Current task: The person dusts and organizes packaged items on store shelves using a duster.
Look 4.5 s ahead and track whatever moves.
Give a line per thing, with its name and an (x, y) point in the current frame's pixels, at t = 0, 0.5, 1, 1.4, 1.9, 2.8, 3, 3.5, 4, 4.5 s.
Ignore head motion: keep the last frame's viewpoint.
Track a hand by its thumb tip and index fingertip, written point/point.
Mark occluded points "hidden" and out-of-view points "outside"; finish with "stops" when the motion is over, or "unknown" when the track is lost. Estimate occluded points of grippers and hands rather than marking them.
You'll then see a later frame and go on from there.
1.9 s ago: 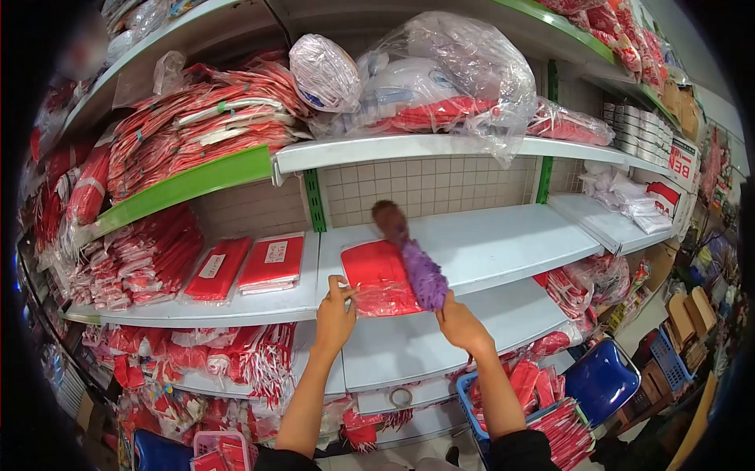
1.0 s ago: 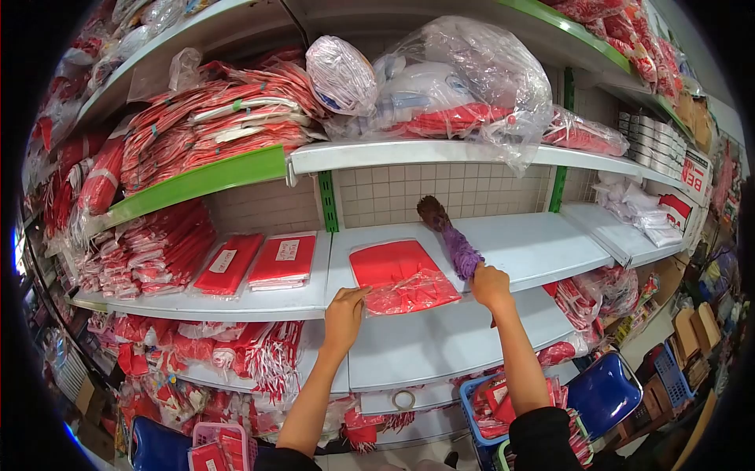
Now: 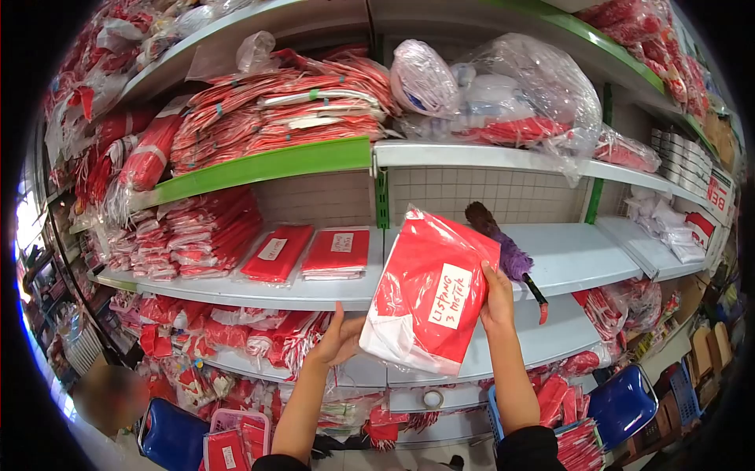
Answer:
red and white flag packet: (429, 292) (356, 251) (336, 248) stops
red flag packet with label: (224, 452) (224, 452) (224, 452) (224, 452) (224, 452) (224, 452) (224, 452) (220, 457) (224, 450) (200, 398)
left hand: (339, 303)/(380, 311) (302, 269)/(304, 252) (302, 258)/(295, 251) (303, 256)/(292, 250) (278, 378)/(278, 378) outside outside outside (221, 468)/(220, 470) (170, 416)/(183, 411)
right hand: (485, 262)/(476, 258) (394, 215)/(388, 216) (360, 231)/(364, 223) (353, 242)/(359, 230) (326, 360)/(325, 357) (303, 448)/(305, 448) (254, 438)/(253, 436) (232, 441)/(223, 428) (242, 436)/(242, 432) (227, 380)/(221, 369)

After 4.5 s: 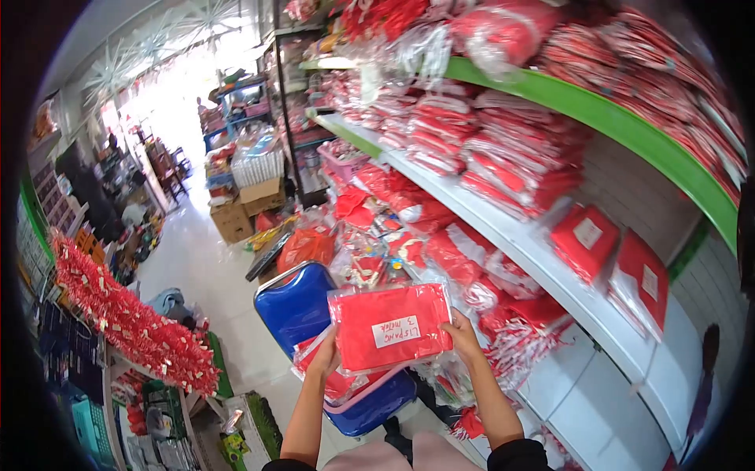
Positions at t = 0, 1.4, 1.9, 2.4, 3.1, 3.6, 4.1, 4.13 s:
purple and brown feather duster: (703, 394) (701, 398) (667, 418) (657, 405) (665, 410) (663, 425) (668, 420) (673, 419)
red flag packet with label: (392, 327) (695, 397) (690, 392) (686, 396) stops
left hand: (336, 323)/(355, 322) (702, 355)/(702, 367) (692, 361)/(696, 365) (686, 360)/(691, 362) (688, 354)/(694, 358) (688, 353)/(693, 360) (694, 355)/(700, 365) (692, 355)/(698, 364)

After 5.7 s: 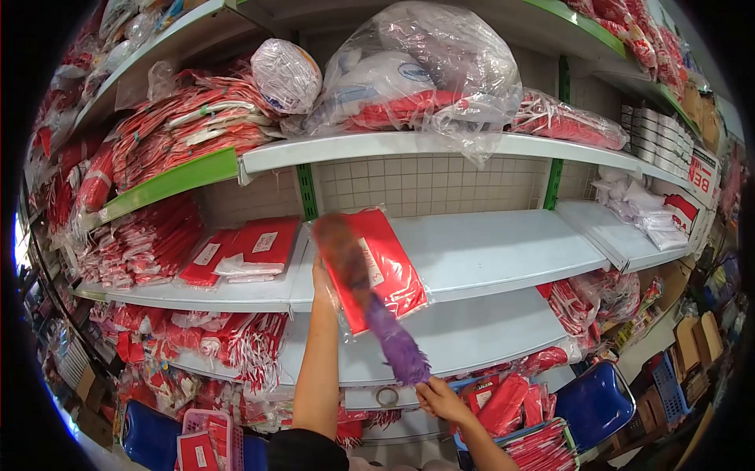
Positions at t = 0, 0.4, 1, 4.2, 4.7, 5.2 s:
purple and brown feather duster: (380, 320) (355, 296) (465, 253) (412, 289) (428, 232) (425, 250)
red flag packet with label: (370, 270) (374, 272) (398, 296) hidden hidden (375, 267)
left hand: (318, 248)/(340, 240) (314, 246)/(335, 240) (354, 257)/(374, 258) unknown
right hand: (419, 381)/(424, 391) (396, 358)/(404, 369) (448, 314)/(445, 312) (410, 366)/(413, 365) (437, 298)/(444, 286) (375, 266)/(395, 241)

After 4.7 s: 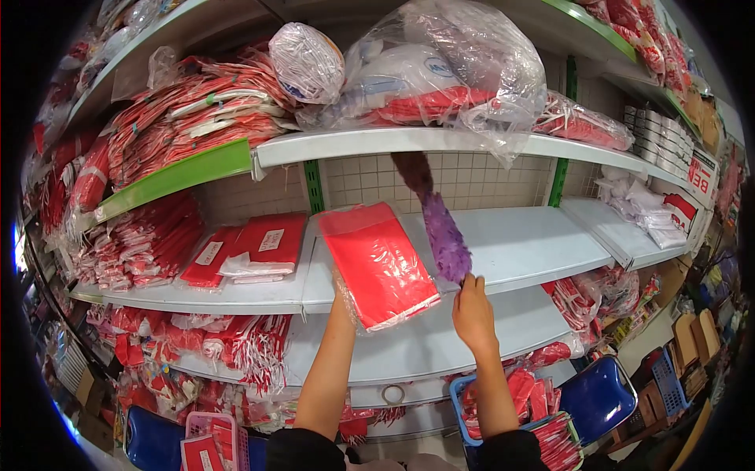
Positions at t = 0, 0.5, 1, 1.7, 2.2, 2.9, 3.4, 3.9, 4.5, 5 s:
purple and brown feather duster: (441, 230) (437, 247) stops
red flag packet with label: hidden (391, 266) (381, 261) (259, 228) (263, 240) stops
right hand: (457, 297)/(464, 285) (399, 267)/(417, 240) (397, 246)/(377, 242) (284, 224)/(283, 216) (287, 247)/(285, 242) (297, 410)/(296, 406) (401, 467)/(406, 467) (300, 469)/(303, 466) (223, 469)/(224, 467) (214, 460)/(216, 459)

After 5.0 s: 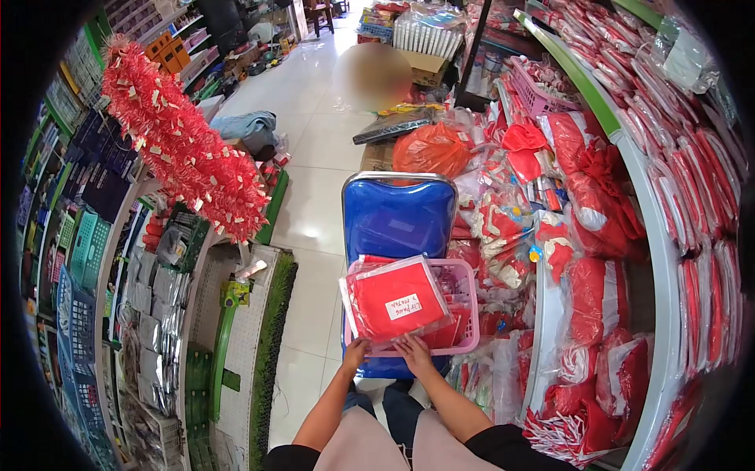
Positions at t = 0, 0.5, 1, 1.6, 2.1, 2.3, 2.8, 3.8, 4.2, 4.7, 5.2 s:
red flag packet with white edge: (396, 300) (406, 308) (451, 325) (531, 413) outside hidden hidden hidden hidden hidden hidden
left hand: (368, 341)/(370, 340) (385, 335)/(391, 335) (438, 335)/(443, 325) (530, 394)/(547, 388) outside unknown
right hand: (406, 335)/(407, 333) (421, 330)/(424, 330) (512, 366)/(483, 347) outside/(542, 462) unknown

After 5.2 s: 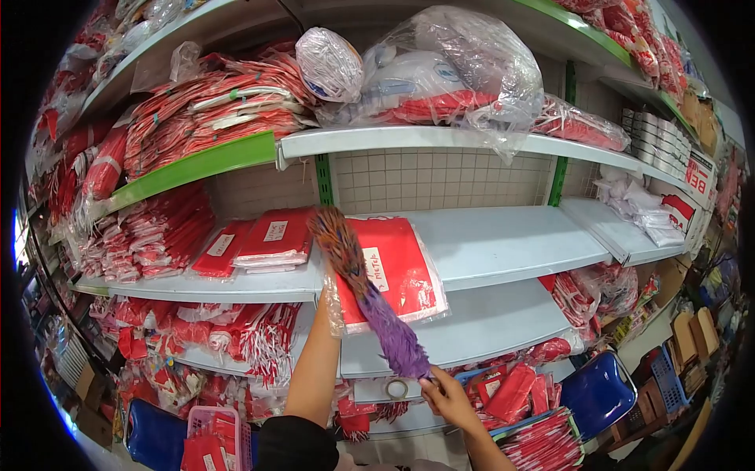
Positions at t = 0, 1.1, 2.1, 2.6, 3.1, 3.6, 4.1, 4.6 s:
purple and brown feather duster: (379, 313) (398, 310) (395, 300) (428, 279) (417, 202) (413, 215) (463, 258) (394, 294)
red flag packet with white edge: (383, 271) (383, 271) (380, 271) (357, 268) (425, 297) (433, 305) (383, 278) (391, 268)
left hand: (335, 227)/(356, 226) (335, 226)/(357, 226) (324, 221)/(347, 219) (308, 210)/(333, 212) (413, 254)/(420, 251) (393, 277)/(386, 273) (357, 257)/(353, 248) (356, 246)/(357, 238)
right hand: (428, 376)/(427, 368) (431, 375)/(438, 365) (429, 365)/(433, 364) (435, 352)/(434, 344) (429, 280)/(417, 279) (449, 308)/(438, 313) (465, 322)/(461, 329) (435, 357)/(436, 361)

